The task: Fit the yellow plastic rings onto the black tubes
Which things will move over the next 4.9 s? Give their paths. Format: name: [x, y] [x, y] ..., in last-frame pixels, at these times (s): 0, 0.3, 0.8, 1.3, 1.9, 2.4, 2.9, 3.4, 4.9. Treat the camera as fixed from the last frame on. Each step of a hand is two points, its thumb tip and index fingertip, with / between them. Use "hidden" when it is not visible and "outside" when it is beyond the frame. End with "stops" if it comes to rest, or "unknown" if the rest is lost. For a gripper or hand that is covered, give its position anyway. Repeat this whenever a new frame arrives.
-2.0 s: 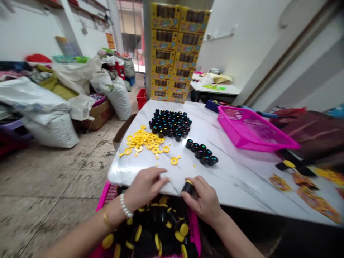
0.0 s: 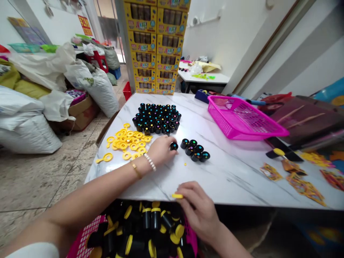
black tube: [174, 146] [165, 176] [161, 180] [164, 180] [164, 187] [164, 186] [161, 186] [124, 229] hidden
yellow plastic ring: [177, 196] [176, 185] [167, 179] [169, 177] [168, 181] [171, 181] [168, 183] hidden hidden
black tube: [185, 144] [185, 144] [185, 144] [185, 144] [185, 144] [185, 144] [185, 144] [185, 144] [173, 159]
left hand: [176, 153]/[176, 146] [167, 183]/[170, 175] [169, 185]/[170, 184] [169, 182]/[172, 176] [171, 180]/[170, 184] [171, 188]/[172, 178] [174, 190]/[171, 186] [125, 232]/[129, 201] [174, 166]/[175, 158]
right hand: [183, 197]/[176, 194] [179, 183]/[176, 176] [166, 176]/[172, 176] [168, 174]/[173, 174] [168, 177]/[173, 176] [178, 179]/[178, 175] [167, 181]/[171, 175] [132, 237]/[129, 226] [195, 184]/[193, 174]

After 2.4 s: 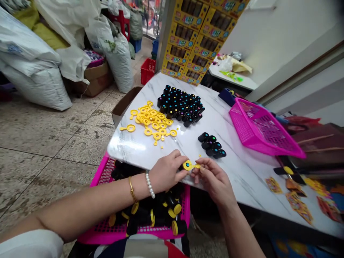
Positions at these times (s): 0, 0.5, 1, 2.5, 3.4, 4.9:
black tube: [184, 167] [181, 167] [150, 190] hidden hidden hidden
black tube: [203, 138] [203, 138] [203, 138] [191, 147] [177, 166] [179, 165]
yellow plastic ring: hidden hidden hidden [208, 172] [182, 165] [184, 164]
left hand: [189, 171]/[190, 163] [189, 174]/[185, 170] [150, 193]/[152, 170] [192, 153]/[193, 147] [184, 172]/[183, 165] [185, 170]/[186, 162]
right hand: [198, 165]/[196, 162] [187, 164]/[189, 161] [152, 199]/[151, 190] [210, 174]/[210, 165] [182, 159]/[184, 152] [195, 157]/[188, 158]

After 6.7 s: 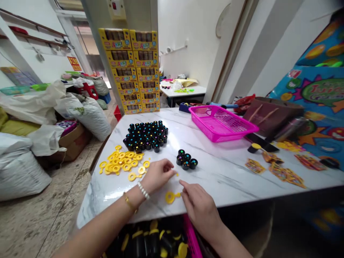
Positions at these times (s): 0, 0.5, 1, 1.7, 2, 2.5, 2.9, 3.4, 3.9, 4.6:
black tube: [180, 161] [180, 159] [170, 168] [155, 196] [156, 201] [154, 197] [154, 200] [160, 221] hidden hidden
yellow plastic ring: [170, 197] [171, 197] [181, 203] [160, 194] [159, 196] [160, 192] [158, 195] [160, 212] hidden hidden
left hand: [174, 170]/[173, 168] [181, 164]/[178, 156] [169, 174]/[168, 167] [157, 202]/[158, 194] [155, 194]/[156, 199] [160, 202]/[157, 193] [159, 202]/[159, 197] [163, 223]/[158, 231] [122, 176]/[121, 168] [179, 191]/[179, 185]
right hand: [185, 193]/[178, 182] [174, 215]/[169, 196] [185, 204]/[180, 202] [152, 189]/[157, 190] [152, 190]/[158, 191] [160, 185]/[162, 181] [158, 205]/[153, 191] [162, 229]/[153, 212] [148, 248]/[129, 229] [181, 185]/[180, 182]

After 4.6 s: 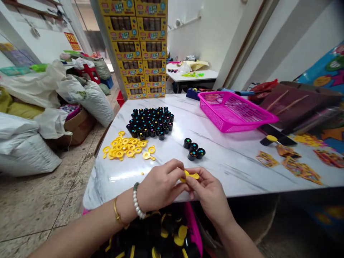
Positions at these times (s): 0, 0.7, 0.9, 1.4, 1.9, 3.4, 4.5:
black tube: [188, 143] [168, 168] [158, 183] [159, 185] [158, 186] [158, 186] [158, 212]
yellow plastic ring: [186, 176] [189, 181] [180, 186] [161, 183] [156, 181] [159, 183] [157, 205]
left hand: [185, 182]/[185, 176] [168, 171]/[171, 163] [160, 190]/[160, 182] [161, 190]/[159, 183] [153, 180]/[159, 190] [164, 190]/[162, 178] [163, 214]/[161, 222]
right hand: [187, 175]/[186, 172] [192, 181]/[194, 180] [179, 183]/[181, 180] [157, 178]/[163, 178] [155, 178]/[162, 179] [165, 173]/[161, 174] [161, 218]/[149, 206]

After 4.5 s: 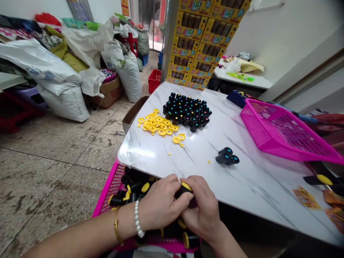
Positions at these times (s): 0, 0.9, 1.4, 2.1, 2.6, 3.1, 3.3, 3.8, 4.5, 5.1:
black tube: [222, 158] [222, 158] [222, 158] [190, 173] [192, 175] [192, 177] [196, 178] [194, 173] [196, 177] hidden
yellow plastic ring: hidden [155, 129] [231, 177] [217, 179] [198, 174] [198, 175] [199, 174] [201, 174] [198, 172] hidden
left hand: [191, 196]/[185, 201] [161, 134]/[160, 133] [232, 166]/[222, 159] [193, 180]/[192, 172] [194, 180]/[195, 172] [199, 179]/[199, 178] [200, 170]/[197, 178] [198, 181]/[201, 172] [201, 186]/[192, 183] [154, 138]/[153, 132]
right hand: [186, 198]/[181, 184] [195, 201]/[192, 189] [231, 177]/[231, 178] [221, 180]/[222, 179] [199, 167]/[201, 171] [201, 168]/[203, 174] [201, 168]/[204, 174] [211, 171]/[206, 173] [201, 190]/[202, 174] [180, 212]/[168, 195]

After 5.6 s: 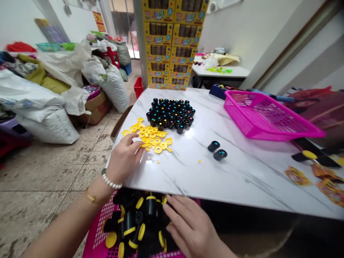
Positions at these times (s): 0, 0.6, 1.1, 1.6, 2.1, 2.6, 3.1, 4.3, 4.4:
black tube: [220, 155] [220, 155] [212, 163] [184, 176] [182, 177] [186, 180] [182, 179] hidden hidden
yellow plastic ring: [138, 145] [230, 169] [224, 169] [196, 179] [187, 177] [187, 176] [187, 177] hidden hidden
left hand: [144, 148]/[146, 145] [222, 177]/[214, 171] [215, 169]/[213, 163] [185, 183]/[186, 174] [186, 183]/[184, 177] [188, 175]/[186, 180] [190, 187]/[186, 178] [126, 132]/[125, 130] [128, 133]/[126, 130]
right hand: [175, 222]/[163, 206] [232, 168]/[233, 167] [224, 167]/[222, 164] [198, 174]/[198, 174] [184, 168]/[187, 171] [184, 167]/[188, 171] [190, 169]/[193, 173] unknown

